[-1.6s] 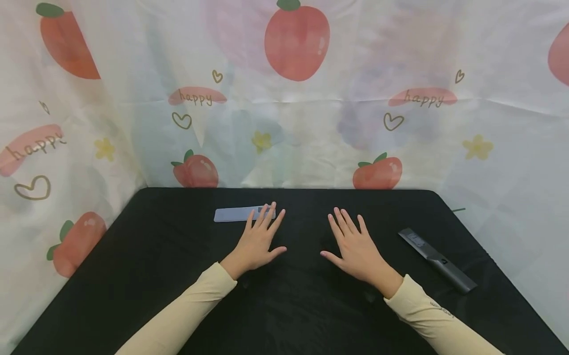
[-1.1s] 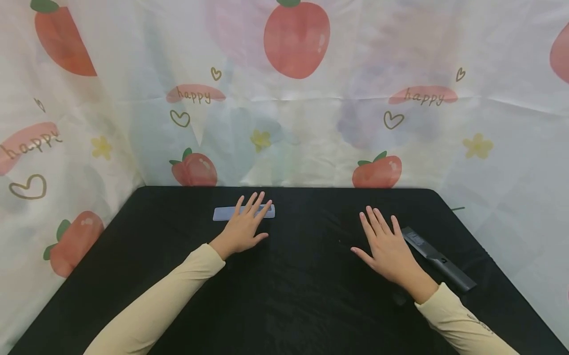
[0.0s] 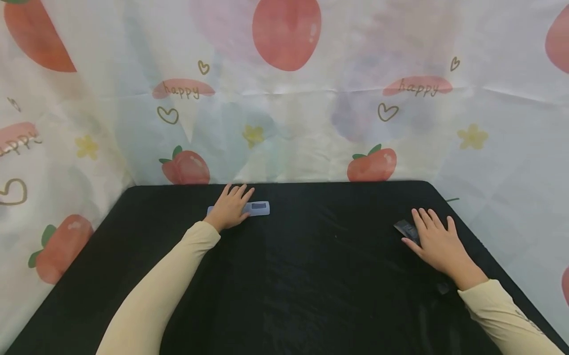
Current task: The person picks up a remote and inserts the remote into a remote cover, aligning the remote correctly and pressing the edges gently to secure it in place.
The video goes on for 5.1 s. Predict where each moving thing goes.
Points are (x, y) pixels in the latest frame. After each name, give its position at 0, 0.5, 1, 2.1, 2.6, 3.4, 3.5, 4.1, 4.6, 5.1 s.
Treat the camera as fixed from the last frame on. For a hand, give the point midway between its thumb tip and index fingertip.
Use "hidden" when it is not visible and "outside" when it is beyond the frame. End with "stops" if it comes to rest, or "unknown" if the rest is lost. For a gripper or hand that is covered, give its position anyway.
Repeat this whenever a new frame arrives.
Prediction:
translucent blue remote cover: (238, 210) (238, 210) (238, 210) (240, 211) (246, 217) (253, 226) stops
black remote control: (432, 252) (432, 252) (431, 251) (418, 233) (389, 224) (324, 221) (319, 219) (307, 216) (306, 220) (306, 223)
left hand: (263, 201) (262, 204) (259, 209) (260, 210) (266, 216) (274, 224) (273, 224) (273, 224) (274, 223) (278, 219)
right hand: (416, 226) (428, 241) (432, 246) (412, 230) (391, 222) (328, 221) (323, 219) (311, 217) (309, 221) (310, 225)

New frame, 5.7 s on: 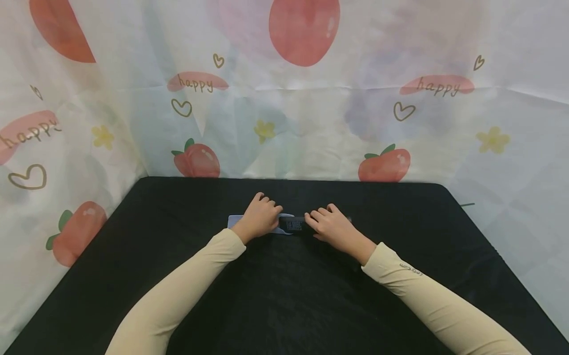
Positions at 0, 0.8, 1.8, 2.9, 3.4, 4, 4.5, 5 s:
translucent blue remote cover: (262, 224) (263, 224) (263, 208) (266, 212) (267, 216) stops
black remote control: (316, 224) (316, 224) (320, 219) (329, 218) (331, 221) (332, 221) stops
left hand: (287, 215) (287, 215) (294, 212) (302, 212) (298, 214) (301, 215) (296, 213) (300, 218)
right hand: (319, 226) (318, 225) (325, 219) (329, 218) (331, 218) (329, 217) (346, 210) (344, 213)

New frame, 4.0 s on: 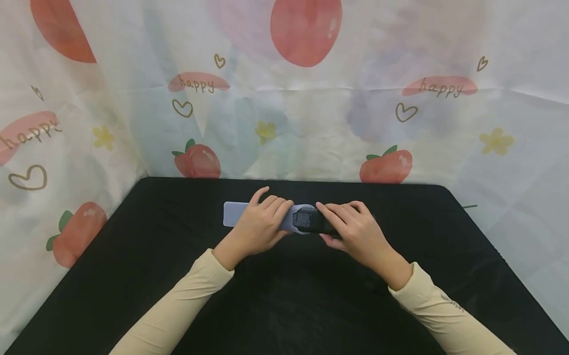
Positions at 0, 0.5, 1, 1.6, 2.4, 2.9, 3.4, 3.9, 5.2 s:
black remote control: (333, 223) (335, 217) (336, 219) (331, 220) (331, 217) (325, 219) (323, 216) (318, 215) (319, 212)
right hand: (330, 219) (348, 212) (345, 215) (342, 216) (343, 214) (341, 217) (338, 212) (340, 215) (344, 210)

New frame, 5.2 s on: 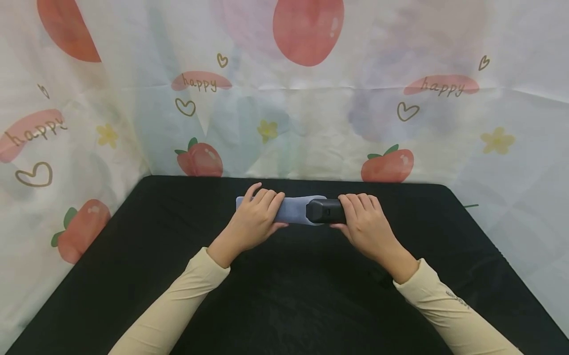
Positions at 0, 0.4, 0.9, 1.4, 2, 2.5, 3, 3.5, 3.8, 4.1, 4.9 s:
translucent blue remote cover: (281, 210) (282, 211) (280, 209) (285, 214) (281, 215) (279, 214) (278, 216) (273, 213) (279, 211) (277, 213) (281, 187)
black remote control: (320, 210) (318, 211) (315, 211) (318, 214) (316, 217) (314, 217) (312, 218) (310, 218) (312, 216) (310, 219) (304, 199)
left hand: (295, 209) (297, 210) (293, 199) (301, 212) (301, 210) (303, 214) (304, 215) (298, 213) (291, 211) (291, 213) (293, 194)
right hand: (345, 208) (343, 209) (341, 214) (348, 210) (337, 217) (339, 218) (334, 219) (333, 220) (340, 219) (336, 223) (331, 209)

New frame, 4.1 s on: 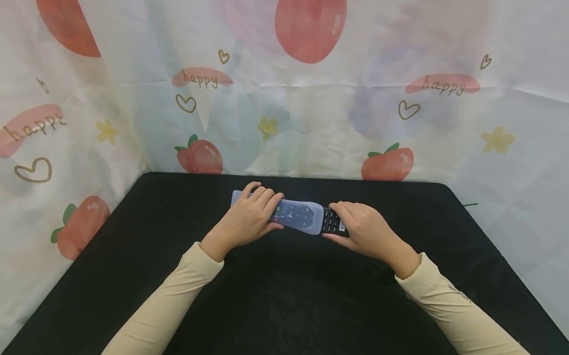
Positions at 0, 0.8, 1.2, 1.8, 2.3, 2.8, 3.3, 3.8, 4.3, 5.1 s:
translucent blue remote cover: (278, 211) (283, 185) (280, 171) (285, 164) (286, 166) (282, 168) (281, 162) (275, 176) (275, 183) (289, 169)
black remote control: (311, 217) (305, 197) (299, 186) (300, 181) (300, 180) (295, 181) (297, 181) (293, 188) (293, 195) (299, 180)
left hand: (292, 211) (294, 192) (297, 194) (298, 189) (305, 194) (313, 192) (310, 190) (316, 190) (323, 198) (310, 202)
right hand: (338, 221) (332, 207) (324, 202) (322, 199) (322, 196) (321, 197) (325, 202) (327, 202) (324, 205) (329, 197)

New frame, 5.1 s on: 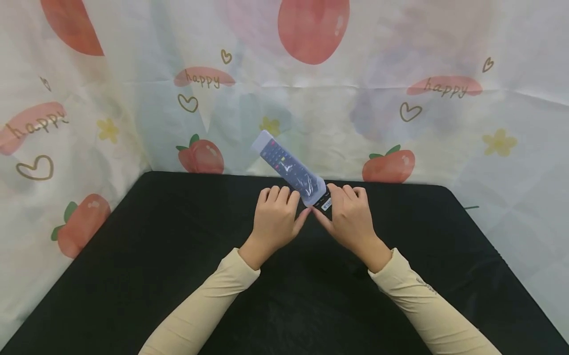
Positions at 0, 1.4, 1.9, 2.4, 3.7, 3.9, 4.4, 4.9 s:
translucent blue remote cover: (290, 170) (284, 180) (282, 191) (287, 191) (294, 178) (295, 177) (295, 178) (287, 200)
black remote control: (300, 180) (293, 188) (289, 197) (294, 199) (301, 185) (302, 184) (301, 184) (296, 204)
right hand: (330, 198) (322, 207) (318, 215) (319, 214) (328, 203) (328, 205) (327, 203) (330, 215)

